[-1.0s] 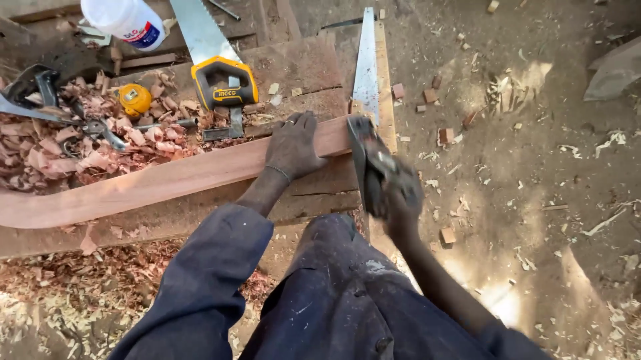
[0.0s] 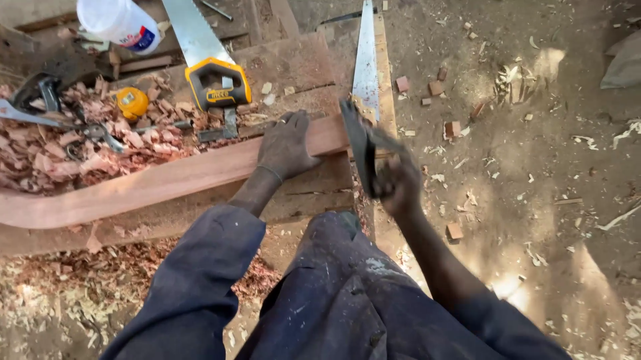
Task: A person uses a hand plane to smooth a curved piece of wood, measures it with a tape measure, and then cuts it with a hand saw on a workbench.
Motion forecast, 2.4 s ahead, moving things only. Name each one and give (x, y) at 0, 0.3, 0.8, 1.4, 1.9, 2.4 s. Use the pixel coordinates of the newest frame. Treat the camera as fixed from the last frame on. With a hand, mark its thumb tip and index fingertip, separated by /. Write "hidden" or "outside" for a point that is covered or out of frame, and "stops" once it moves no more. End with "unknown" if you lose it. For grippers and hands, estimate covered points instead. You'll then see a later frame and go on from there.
dark metal hand plane: (365, 148) (372, 171) (391, 155) (424, 252) (423, 248) (367, 173)
long curved pinkish wood piece: (163, 180) (166, 181) (157, 182) (137, 203) (129, 178) (130, 169)
left hand: (323, 161)/(309, 123) (323, 161)/(309, 123) (344, 159)/(332, 113) (356, 180)/(346, 139) (323, 169)/(317, 138) (314, 146)/(316, 111)
right hand: (390, 167)/(396, 171) (398, 180)/(408, 192) (406, 161)/(415, 175) (437, 250)/(441, 258) (438, 249)/(441, 253) (388, 199)/(396, 178)

